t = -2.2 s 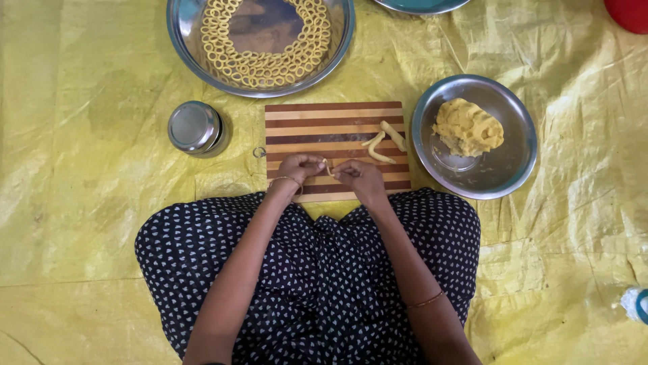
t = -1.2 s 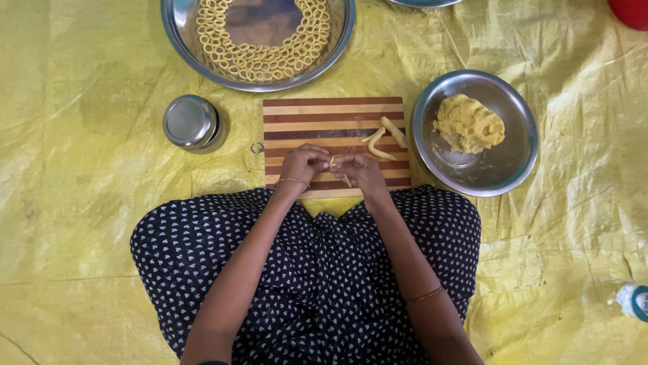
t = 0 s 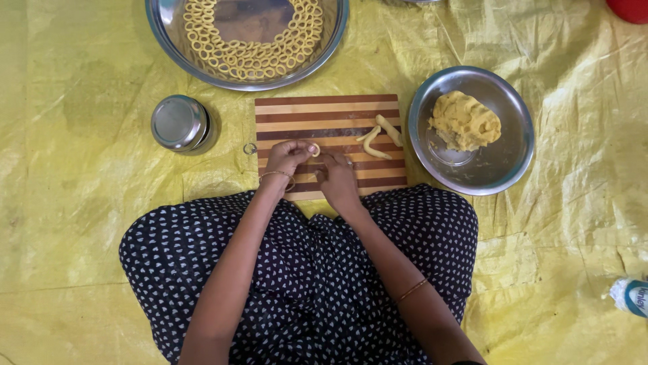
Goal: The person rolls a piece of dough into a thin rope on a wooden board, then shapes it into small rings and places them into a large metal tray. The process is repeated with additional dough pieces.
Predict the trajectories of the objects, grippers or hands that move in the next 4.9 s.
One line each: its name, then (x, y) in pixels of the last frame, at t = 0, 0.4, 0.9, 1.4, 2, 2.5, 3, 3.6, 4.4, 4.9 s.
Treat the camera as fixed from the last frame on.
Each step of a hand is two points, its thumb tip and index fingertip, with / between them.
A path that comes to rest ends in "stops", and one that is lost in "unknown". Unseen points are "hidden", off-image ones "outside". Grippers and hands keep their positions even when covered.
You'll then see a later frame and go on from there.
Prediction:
small dough ring: (315, 150) (315, 148) (315, 154) (320, 162) (269, 75) (254, 58) (241, 43) (240, 46) stops
left hand: (314, 149)/(315, 147) (313, 148)/(317, 148) (315, 155)/(315, 153) (320, 161)/(314, 161) (228, 90)/(232, 91) (217, 81)/(223, 80) stops
right hand: (318, 173)/(319, 158) (317, 173)/(319, 158) (322, 168)/(323, 155) (319, 173)/(317, 159) (285, 82)/(279, 78) (244, 41)/(234, 36) (249, 47)/(238, 39) (255, 49)/(248, 39) (254, 47)/(240, 36) (248, 36)/(239, 29)

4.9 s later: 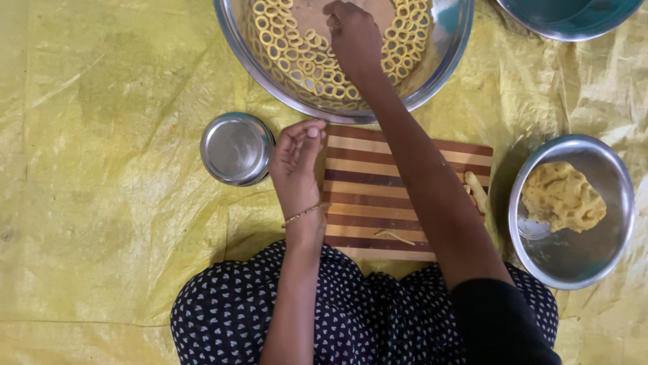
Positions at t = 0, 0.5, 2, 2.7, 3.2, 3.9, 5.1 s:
thin dough rope: (395, 236) (397, 235) (389, 190) (398, 211) (396, 205) (395, 197) (372, 213)
left hand: (316, 129)/(319, 123) (311, 129)/(313, 126) (350, 139)/(353, 135) (353, 137)/(356, 133) (349, 137)/(352, 132) (368, 151)/(368, 140) (363, 148)/(359, 140)
right hand: (335, 21)/(325, 6) (373, 243)/(398, 209) (382, 130)/(410, 99) (349, 197)/(369, 163) (343, 200)/(363, 163) (337, 168)/(360, 133) (374, 175)/(391, 143)

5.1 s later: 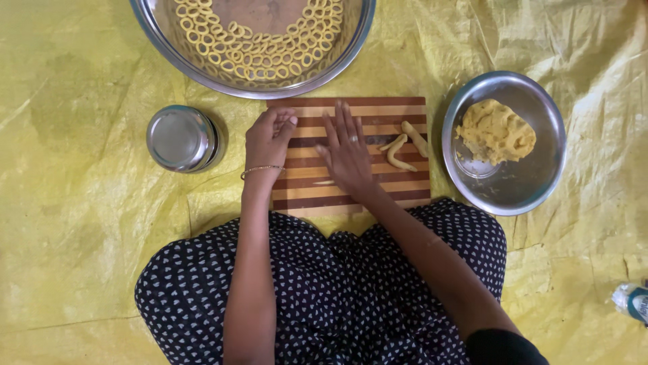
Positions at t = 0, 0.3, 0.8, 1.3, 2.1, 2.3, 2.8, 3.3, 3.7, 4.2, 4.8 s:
thin dough rope: (329, 182) (332, 178) (336, 170) (340, 162) (341, 160) (341, 160) (342, 162) (340, 160) (339, 159) (337, 157) (334, 154)
steel bowl with dough lump: (504, 143) (504, 143) (504, 143) (504, 143) (508, 145) (515, 142) stops
left hand: (295, 118)/(293, 113) (296, 117)/(294, 111) (283, 147)/(263, 131) (285, 169)/(272, 118) (288, 183)/(274, 119) (290, 184)/(274, 121) (288, 182)/(272, 121) (285, 175)/(270, 118) (278, 173)/(270, 119) (279, 170)/(269, 118) (282, 169)/(270, 118)
right hand: (317, 144)/(328, 113) (307, 186)/(317, 152) (299, 140)/(311, 106) (330, 118)/(341, 89) (435, 106)/(447, 90) (447, 107)/(459, 93) (338, 116)/(357, 86) (297, 156)/(313, 120) (311, 120)/(331, 86) (320, 103)/(342, 70) (322, 101)/(344, 71)

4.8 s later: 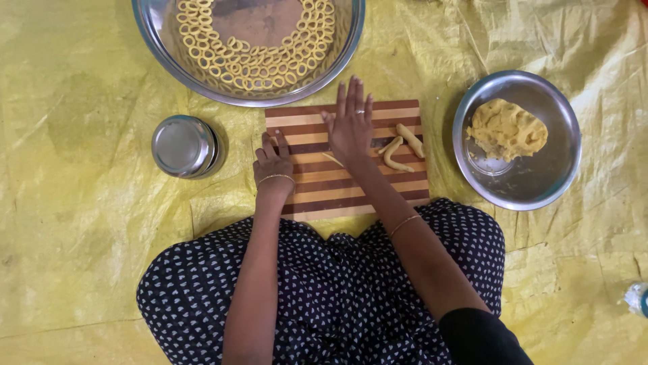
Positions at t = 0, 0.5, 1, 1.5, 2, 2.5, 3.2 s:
right hand: (323, 109)/(344, 81) (325, 108)/(348, 83) (311, 123)/(330, 95) (301, 137)/(319, 108) (306, 139)/(320, 109) (297, 145)/(314, 116) (328, 113)/(348, 87)

